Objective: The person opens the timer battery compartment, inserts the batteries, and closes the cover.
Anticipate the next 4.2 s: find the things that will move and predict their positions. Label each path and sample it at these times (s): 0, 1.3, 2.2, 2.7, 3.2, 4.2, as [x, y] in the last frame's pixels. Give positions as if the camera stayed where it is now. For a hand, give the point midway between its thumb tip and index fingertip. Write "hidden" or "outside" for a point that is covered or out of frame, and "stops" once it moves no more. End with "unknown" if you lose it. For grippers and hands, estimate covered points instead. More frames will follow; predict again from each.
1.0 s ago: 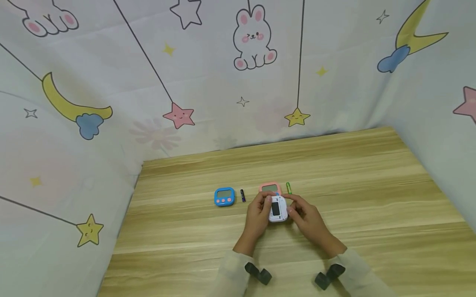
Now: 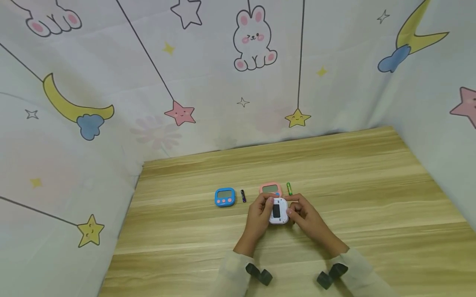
white digital timer: [279, 211] [276, 207] [282, 199] [283, 199] [283, 200] [286, 204]

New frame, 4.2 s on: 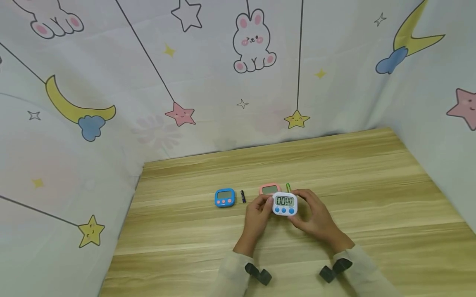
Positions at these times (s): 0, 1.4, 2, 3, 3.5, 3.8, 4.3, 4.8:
white digital timer: [285, 204] [314, 184] stops
left hand: [269, 197] [267, 187] [265, 187] [265, 188] [265, 188] [265, 188] [264, 181] [267, 183]
right hand: [286, 204] [314, 184] [315, 182] [317, 183] [318, 182] [320, 178] [320, 174] [288, 180]

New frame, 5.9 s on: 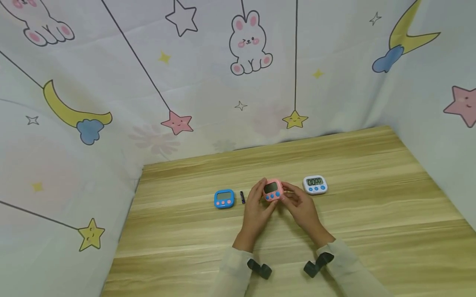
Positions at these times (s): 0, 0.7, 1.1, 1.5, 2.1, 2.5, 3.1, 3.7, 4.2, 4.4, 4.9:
pink digital timer: [273, 190] [268, 194] [269, 194] [273, 196] [277, 198] [274, 199] [272, 201] [278, 206] stops
right hand: [276, 189] [271, 198] [273, 195] [277, 191] [277, 189] [275, 192] [274, 194] [277, 195] stops

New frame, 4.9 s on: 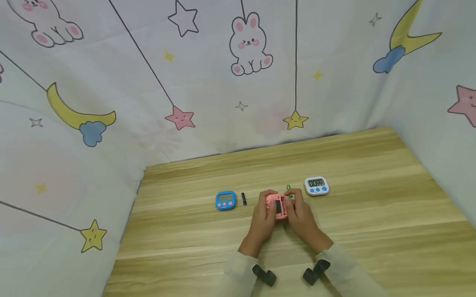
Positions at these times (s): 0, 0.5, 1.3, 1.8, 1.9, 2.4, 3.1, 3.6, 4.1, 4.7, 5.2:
pink digital timer: [277, 206] [274, 204] [260, 197] [260, 197] [260, 197] [262, 197] [261, 198] [262, 198] stops
pink battery cover: [288, 202] [287, 209] [277, 218] [276, 214] [276, 213] [275, 211] [279, 213] stops
left hand: [271, 196] [266, 194] [251, 188] [251, 188] [251, 188] [251, 188] [252, 188] [253, 188] [254, 186] stops
right hand: [281, 196] [279, 196] [268, 207] [268, 208] [268, 207] [269, 207] [280, 192] [282, 191] [282, 190] [283, 190] [279, 189]

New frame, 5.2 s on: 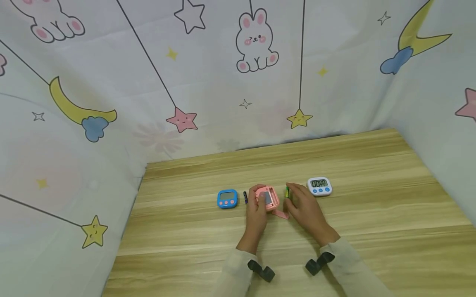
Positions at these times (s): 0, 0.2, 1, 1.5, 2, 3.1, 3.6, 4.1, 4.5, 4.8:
green battery: [287, 192] [283, 191] [277, 198] [278, 197] [278, 196] [279, 199] [281, 199] [271, 193] stops
right hand: [281, 190] [279, 191] [272, 199] [272, 199] [276, 194] [274, 196] [275, 196] [279, 191] [273, 204] [274, 208]

